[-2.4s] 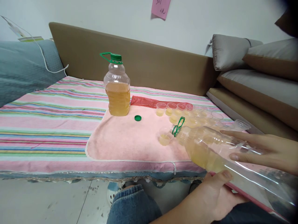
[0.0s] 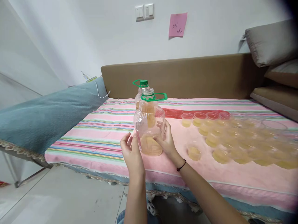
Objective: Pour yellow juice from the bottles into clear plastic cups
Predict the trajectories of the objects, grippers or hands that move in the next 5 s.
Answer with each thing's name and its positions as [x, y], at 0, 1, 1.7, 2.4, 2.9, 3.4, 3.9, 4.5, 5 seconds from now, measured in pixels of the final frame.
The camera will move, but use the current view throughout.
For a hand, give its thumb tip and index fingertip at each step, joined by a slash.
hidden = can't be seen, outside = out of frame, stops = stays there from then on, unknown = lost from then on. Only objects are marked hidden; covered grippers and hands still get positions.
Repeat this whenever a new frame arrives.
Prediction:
clear plastic cup: [194, 151] [197, 148] [188, 124] stops
clear plastic cup: outside outside outside outside outside outside outside outside [237, 141]
clear plastic cup: outside outside outside outside outside outside outside outside [203, 182]
left hand: [134, 134]/[130, 134] [203, 153]/[187, 137] [194, 128]/[182, 119] [197, 128]/[184, 119] [199, 133]/[189, 129] [200, 133]/[195, 139] [214, 137]/[203, 136] outside/[260, 152] [212, 195]/[185, 169]
right hand: [152, 136]/[162, 118] [218, 170]/[211, 158] [201, 173]/[200, 160] [202, 173]/[199, 162] outside outside outside outside [241, 139]/[249, 119]

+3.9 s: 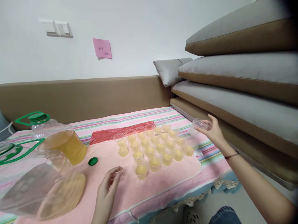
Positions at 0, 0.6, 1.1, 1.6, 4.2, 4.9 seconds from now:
large clear juice bottle with green handle and no cap: [40, 182] [40, 182] [40, 182] [40, 182] [40, 182] [41, 194]
clear plastic cup: [199, 127] [160, 189] [126, 179] [118, 182] [119, 176] [119, 176]
clear plastic cup: [197, 129] [159, 195] outside outside [200, 149] [200, 149]
left hand: [120, 173]/[121, 169] [157, 218]/[140, 185] outside outside unknown
right hand: [194, 129]/[206, 116] [169, 203]/[165, 150] [117, 185]/[134, 153] [109, 194]/[125, 166] [202, 149]/[203, 144] outside/[75, 163]

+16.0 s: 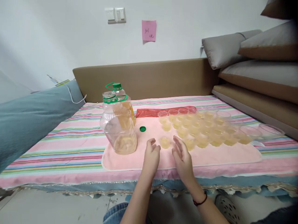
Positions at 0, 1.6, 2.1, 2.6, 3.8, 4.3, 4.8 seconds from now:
clear plastic cup: [165, 141] [169, 132] [170, 130] hidden [170, 135] stops
clear plastic cup: [266, 132] [266, 132] [268, 131] [277, 131] [166, 146] stops
left hand: [159, 146]/[156, 139] [170, 138]/[167, 131] [175, 135]/[171, 131] unknown
right hand: [173, 148]/[174, 136] [198, 161]/[193, 149] [267, 133]/[284, 130] [271, 127]/[295, 124] [168, 149]/[170, 139] [170, 154]/[174, 134] [126, 147]/[134, 127]

